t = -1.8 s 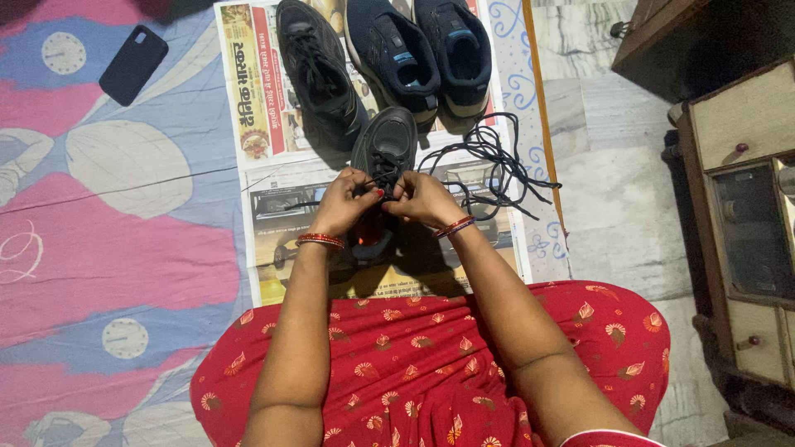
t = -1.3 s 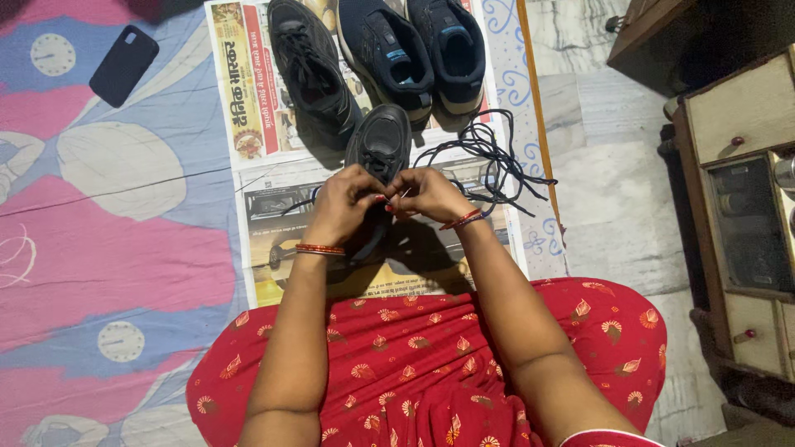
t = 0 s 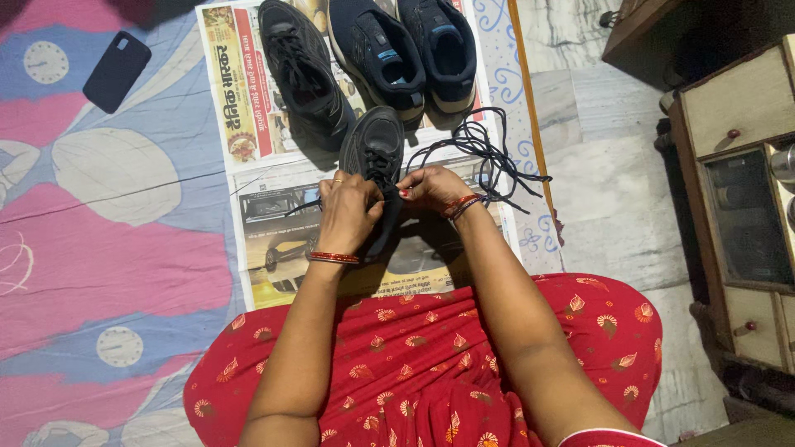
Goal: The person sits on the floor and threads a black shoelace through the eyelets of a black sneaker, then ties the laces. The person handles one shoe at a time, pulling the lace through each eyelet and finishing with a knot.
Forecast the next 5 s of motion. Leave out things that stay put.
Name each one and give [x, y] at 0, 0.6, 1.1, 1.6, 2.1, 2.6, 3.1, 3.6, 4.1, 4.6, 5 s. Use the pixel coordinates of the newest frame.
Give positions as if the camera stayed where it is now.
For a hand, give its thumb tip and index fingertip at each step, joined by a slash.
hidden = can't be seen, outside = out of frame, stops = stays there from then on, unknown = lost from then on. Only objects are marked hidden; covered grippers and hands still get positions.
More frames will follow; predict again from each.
black sneaker: [371, 176] [371, 177] [370, 178] [369, 177] [355, 174] stops
black shoelace: [388, 183] [387, 183] [387, 183] [385, 182] [372, 183] [370, 184] [370, 188] [367, 192] [376, 187] stops
left hand: [383, 206]/[377, 201] [386, 204]/[381, 199] [387, 200]/[382, 199] [387, 199]/[381, 196] [371, 189]/[365, 191] [368, 193]/[370, 199] [368, 201]/[370, 203] [363, 200]/[364, 202] [379, 201]/[375, 204] [373, 207]/[375, 203] [378, 201]/[374, 203]
right hand: [405, 194]/[402, 189] [404, 195]/[400, 190] [402, 196]/[397, 190] [402, 195]/[398, 188] [392, 200]/[386, 189] [386, 198]/[384, 189] [380, 205]/[384, 190] [375, 210]/[379, 197] [391, 195]/[390, 191] stops

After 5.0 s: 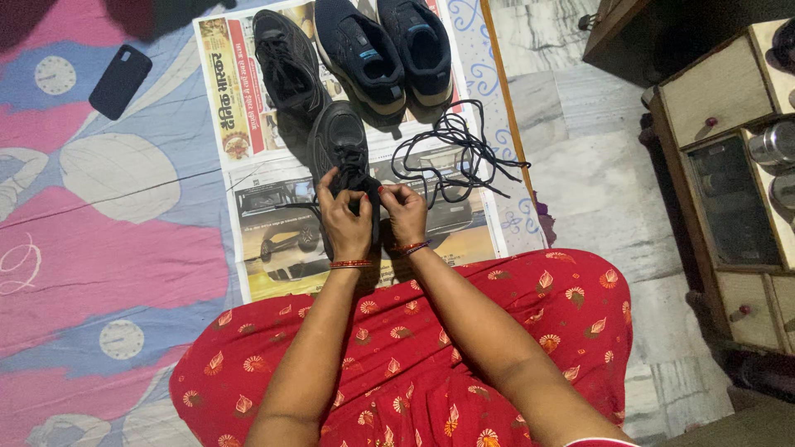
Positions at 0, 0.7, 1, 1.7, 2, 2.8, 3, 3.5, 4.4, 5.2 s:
black sneaker: [345, 171] [342, 172] [341, 170] [343, 171] [344, 173] [348, 232] stops
black shoelace: [365, 184] [361, 184] [360, 183] [359, 185] [358, 189] [362, 203] [351, 195] [339, 203] stops
left hand: [364, 198]/[360, 200] [361, 197]/[358, 196] [358, 196]/[355, 193] [356, 196]/[354, 196] [350, 199]/[353, 197] [363, 206]/[353, 192] [345, 192]/[339, 182] [327, 197]/[316, 187] [334, 197]/[317, 187] [341, 195]/[335, 192]
right hand: [383, 190]/[381, 190] [376, 193]/[375, 189] [374, 194]/[373, 190] [369, 198]/[370, 188] [367, 199]/[369, 188] [378, 201]/[367, 195] [362, 192]/[353, 181] [346, 208]/[352, 195] [352, 205]/[362, 202] [352, 201]/[358, 201]

